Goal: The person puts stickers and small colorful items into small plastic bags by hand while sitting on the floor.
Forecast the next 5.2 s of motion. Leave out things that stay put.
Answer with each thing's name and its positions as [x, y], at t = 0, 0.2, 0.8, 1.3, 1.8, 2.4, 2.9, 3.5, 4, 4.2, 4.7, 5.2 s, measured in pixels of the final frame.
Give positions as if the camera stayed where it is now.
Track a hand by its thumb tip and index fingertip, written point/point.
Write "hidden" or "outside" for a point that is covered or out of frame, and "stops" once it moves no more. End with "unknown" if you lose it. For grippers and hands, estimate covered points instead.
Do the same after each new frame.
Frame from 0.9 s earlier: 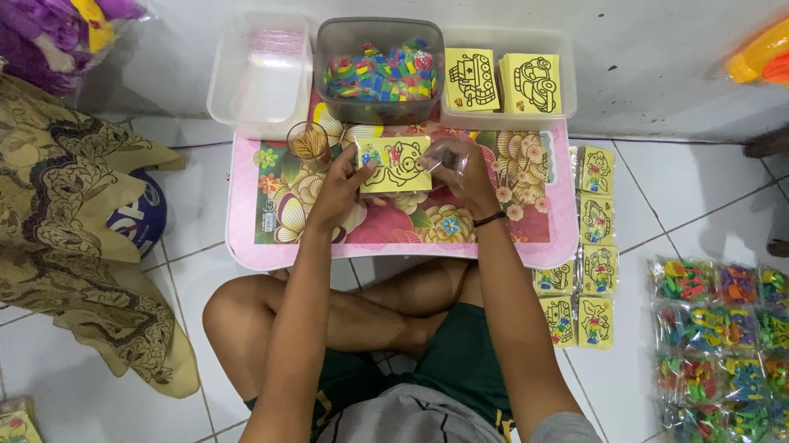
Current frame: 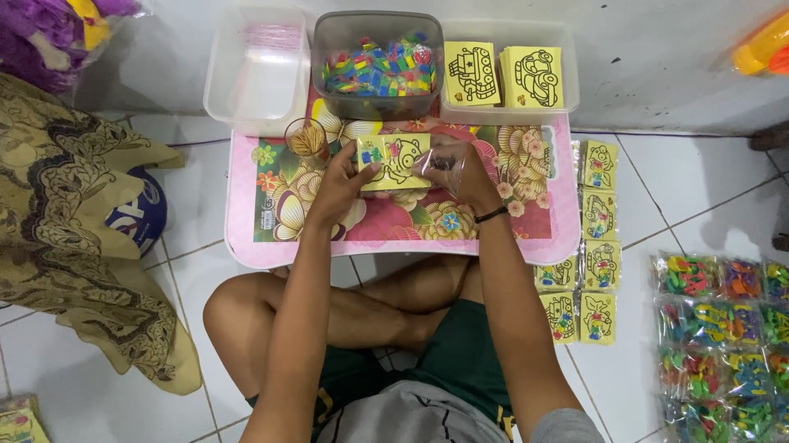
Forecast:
clear bag with yellow fish sticker and colorful pieces: [394, 161] [395, 161] [391, 156] [390, 156] [389, 155] [391, 156] [393, 158] [388, 147] [412, 171] [410, 182] stops
left hand: [374, 165]/[374, 142] [375, 163]/[371, 139] [372, 161]/[370, 141] [372, 161]/[370, 137] [369, 161]/[367, 139] [370, 161]/[368, 139] [373, 161]/[371, 137] [372, 152]/[366, 127] [381, 163]/[379, 137] [382, 164]/[372, 129] [379, 164]/[384, 143] [374, 156]/[381, 161]
right hand: [410, 175]/[416, 168] [418, 164]/[422, 160] [440, 146]/[419, 155] [446, 145]/[414, 156] [429, 145]/[418, 158] [431, 162]/[414, 165] [419, 169]/[407, 168] [421, 162]/[452, 130] [441, 137]/[469, 104] [432, 146]/[444, 122] [427, 146]/[427, 135] [426, 149]/[428, 153]

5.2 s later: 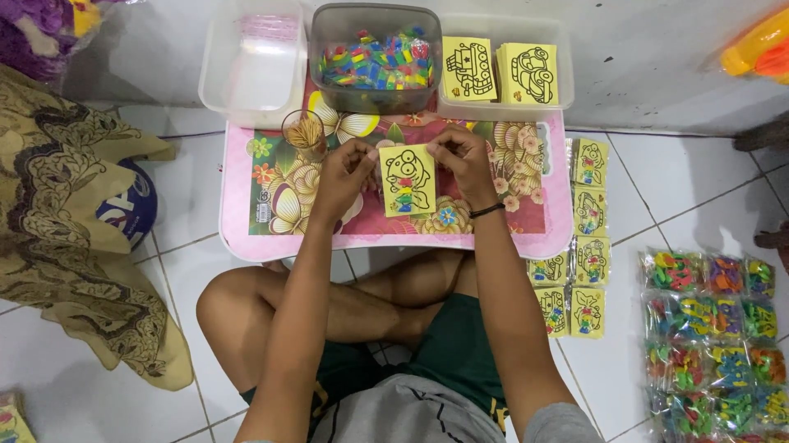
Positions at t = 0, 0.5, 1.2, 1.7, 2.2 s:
left hand: [372, 151]/[379, 156] [385, 164]/[381, 146] [369, 149]/[378, 163] [372, 149]/[378, 158] [378, 155]/[382, 160]

